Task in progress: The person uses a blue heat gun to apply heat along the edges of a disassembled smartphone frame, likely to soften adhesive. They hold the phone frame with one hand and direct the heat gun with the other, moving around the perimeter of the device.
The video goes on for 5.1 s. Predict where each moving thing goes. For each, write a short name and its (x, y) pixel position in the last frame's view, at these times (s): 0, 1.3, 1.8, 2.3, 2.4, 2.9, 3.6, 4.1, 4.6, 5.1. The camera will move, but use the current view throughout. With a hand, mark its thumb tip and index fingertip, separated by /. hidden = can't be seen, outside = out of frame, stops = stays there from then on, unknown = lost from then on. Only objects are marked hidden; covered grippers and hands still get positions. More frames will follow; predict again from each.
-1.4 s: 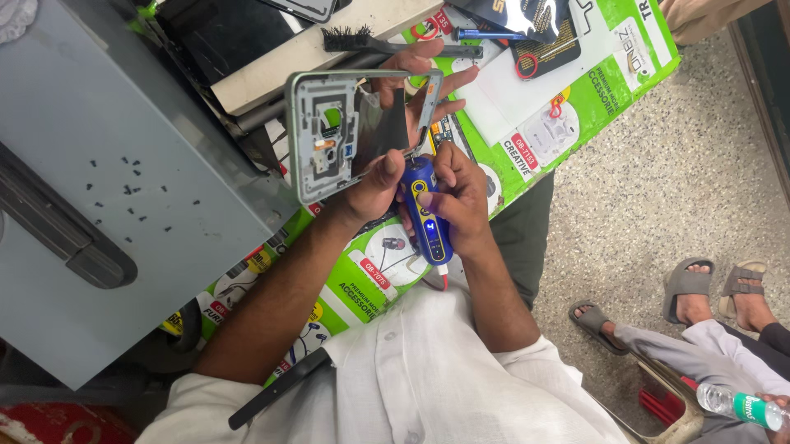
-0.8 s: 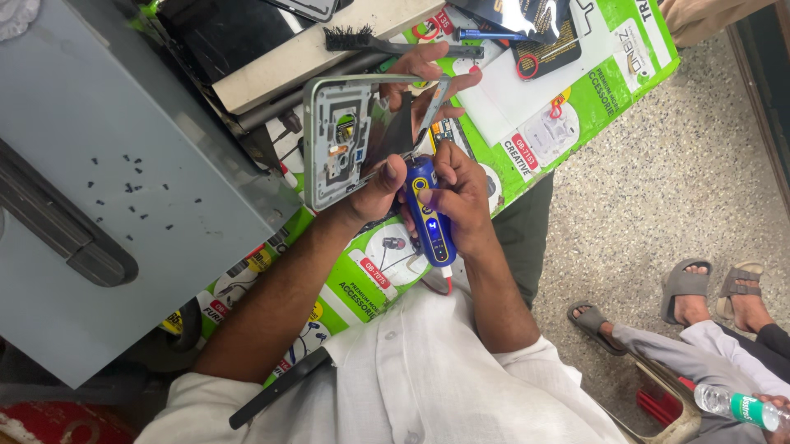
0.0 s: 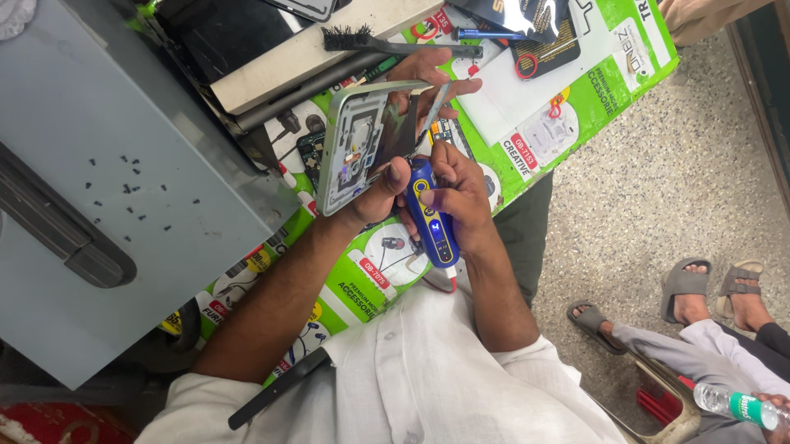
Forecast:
pale green smartphone frame: (377, 139) (364, 136) (376, 144) (365, 142) (365, 141) (373, 144) (368, 144) (364, 145) (352, 137) (372, 144)
left hand: (398, 179)/(432, 81) (389, 174)/(423, 77) (404, 185)/(428, 86) (395, 182)/(424, 82) (396, 180)/(423, 84) (400, 187)/(425, 79) (405, 185)/(422, 80) (407, 185)/(411, 70) (406, 167)/(401, 83) (410, 178)/(415, 55)

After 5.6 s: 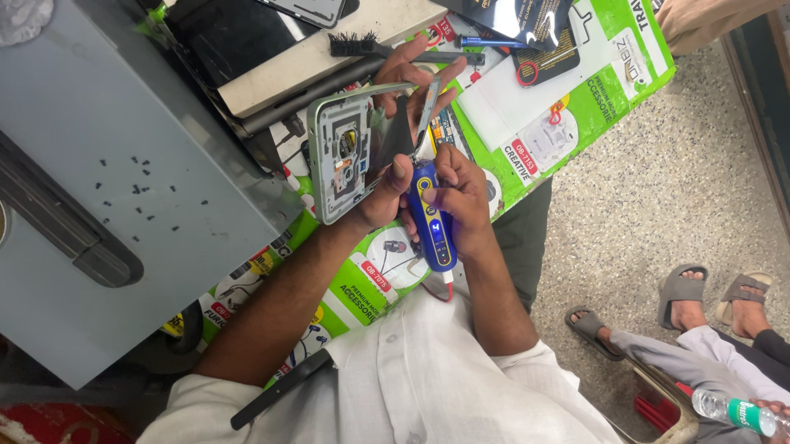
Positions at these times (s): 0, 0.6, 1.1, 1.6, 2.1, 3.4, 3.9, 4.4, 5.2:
pale green smartphone frame: (369, 146) (372, 148) (370, 148) (392, 159) (393, 157) (397, 159) (396, 159) (391, 156) (384, 143)
left hand: (409, 175)/(423, 75) (414, 185)/(425, 72) (413, 185)/(426, 69) (426, 206)/(436, 88) (419, 202)/(433, 83) (413, 201)/(443, 91) (416, 210)/(450, 100) (406, 202)/(451, 92) (399, 186)/(422, 116)
right hand: (430, 194)/(447, 181) (431, 193)/(450, 180) (430, 197)/(446, 184) (431, 208)/(448, 190) (433, 200)/(451, 188) (434, 212)/(453, 194) stops

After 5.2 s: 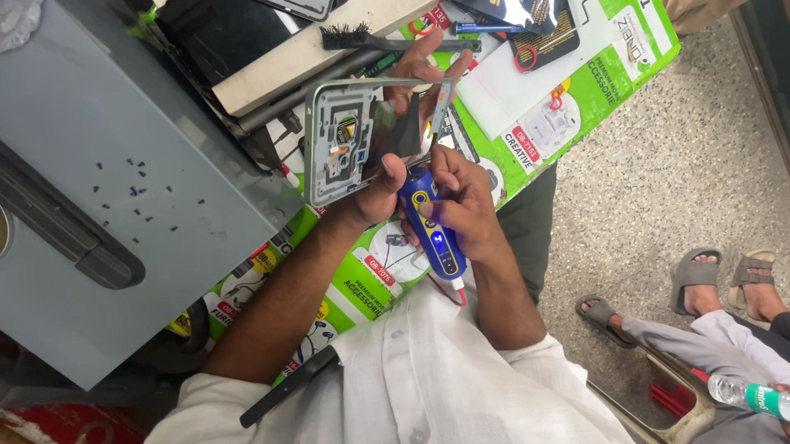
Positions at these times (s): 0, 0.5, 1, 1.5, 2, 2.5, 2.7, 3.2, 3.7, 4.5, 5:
pale green smartphone frame: (374, 136) (379, 140) (382, 133) (384, 138) (382, 135) (374, 131) (372, 132) (373, 135) (371, 136) (363, 138) (354, 141)
left hand: (391, 179)/(412, 106) (401, 181)/(445, 74) (404, 175)/(435, 78) (406, 180)/(445, 88) (399, 176)/(435, 78) (402, 173)/(427, 75) (408, 170)/(426, 79) (414, 171)/(424, 76) (412, 173)/(422, 79) (405, 169)/(420, 69) (392, 166)/(416, 66)

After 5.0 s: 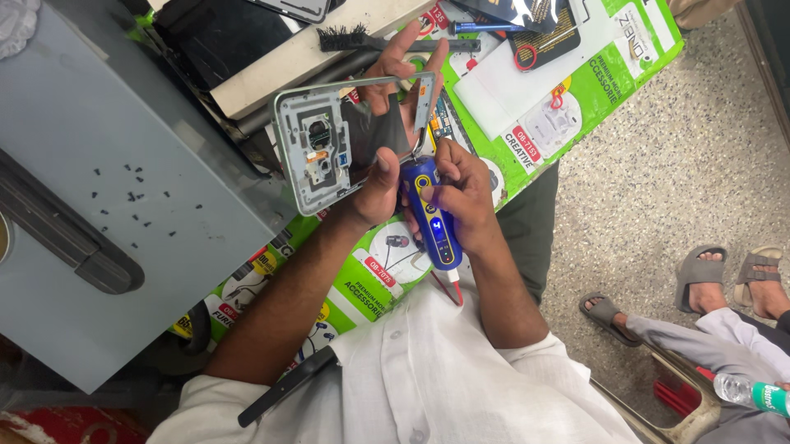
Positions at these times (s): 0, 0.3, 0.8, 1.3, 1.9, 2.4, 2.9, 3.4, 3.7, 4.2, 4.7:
pale green smartphone frame: (351, 142) (355, 140) (347, 140) (361, 138) (342, 135) (333, 125) (327, 102) (372, 103) (397, 114) (410, 123) (419, 120)
blue and yellow heat tool: (432, 215) (431, 213) (433, 214) (430, 222) (433, 216) (429, 216) (458, 208) (491, 176) (492, 179) (486, 188) (497, 190)
left hand: (387, 167)/(412, 67) (388, 170)/(413, 70) (388, 166)/(405, 75) (395, 169)/(420, 69) (373, 159)/(407, 64) (352, 146)/(398, 63) (315, 113)/(394, 73) (315, 125)/(442, 139) (326, 148)/(473, 141) (337, 142)/(474, 139) (343, 115)/(469, 137)
right hand: (428, 192)/(449, 174) (427, 192)/(448, 174) (430, 193)/(451, 175) (426, 203)/(450, 184) (429, 193)/(453, 175) (424, 194)/(450, 176) (454, 183)/(482, 171) (534, 125)/(491, 111) (538, 123)/(507, 119) (518, 123)/(510, 130) (561, 117)/(514, 117)

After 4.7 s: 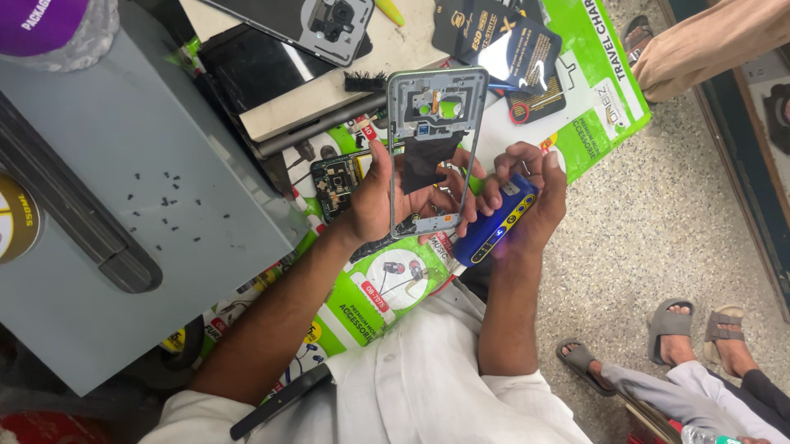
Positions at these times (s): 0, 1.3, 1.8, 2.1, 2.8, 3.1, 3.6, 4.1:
pale green smartphone frame: (433, 152) (449, 162) (399, 155) (391, 145) (390, 143) (392, 144) (388, 145) (390, 152)
blue and yellow heat tool: (496, 222) (479, 238) (449, 245) (529, 237) (509, 217) (486, 212) (458, 229) (456, 231)
left hand: (368, 141)/(476, 171) (426, 175)/(451, 133) (449, 199)/(438, 98) (432, 188)/(437, 96) (441, 181)/(432, 93) (445, 175)/(429, 97) (438, 173)/(425, 99) (431, 191)/(441, 176)
right hand: (557, 160)/(515, 157) (524, 174)/(506, 192) (476, 175)/(462, 197) (583, 191)/(583, 187) (537, 182)/(516, 147) (516, 181)/(489, 150) (472, 218)/(444, 182) (466, 219)/(442, 190)

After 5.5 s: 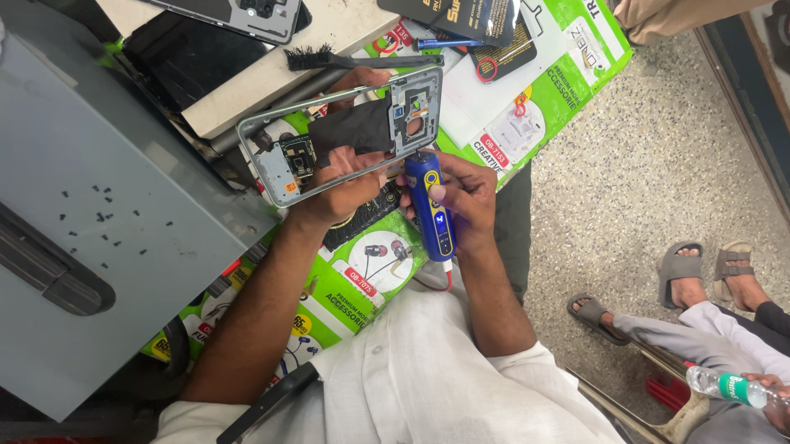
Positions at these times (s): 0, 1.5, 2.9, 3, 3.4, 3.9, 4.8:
left hand: (386, 176)/(374, 187) (389, 182)/(404, 160) (381, 180)/(378, 159) (381, 180)/(380, 156) (384, 178)/(401, 151) (391, 169)/(373, 74) (393, 171)/(374, 82)

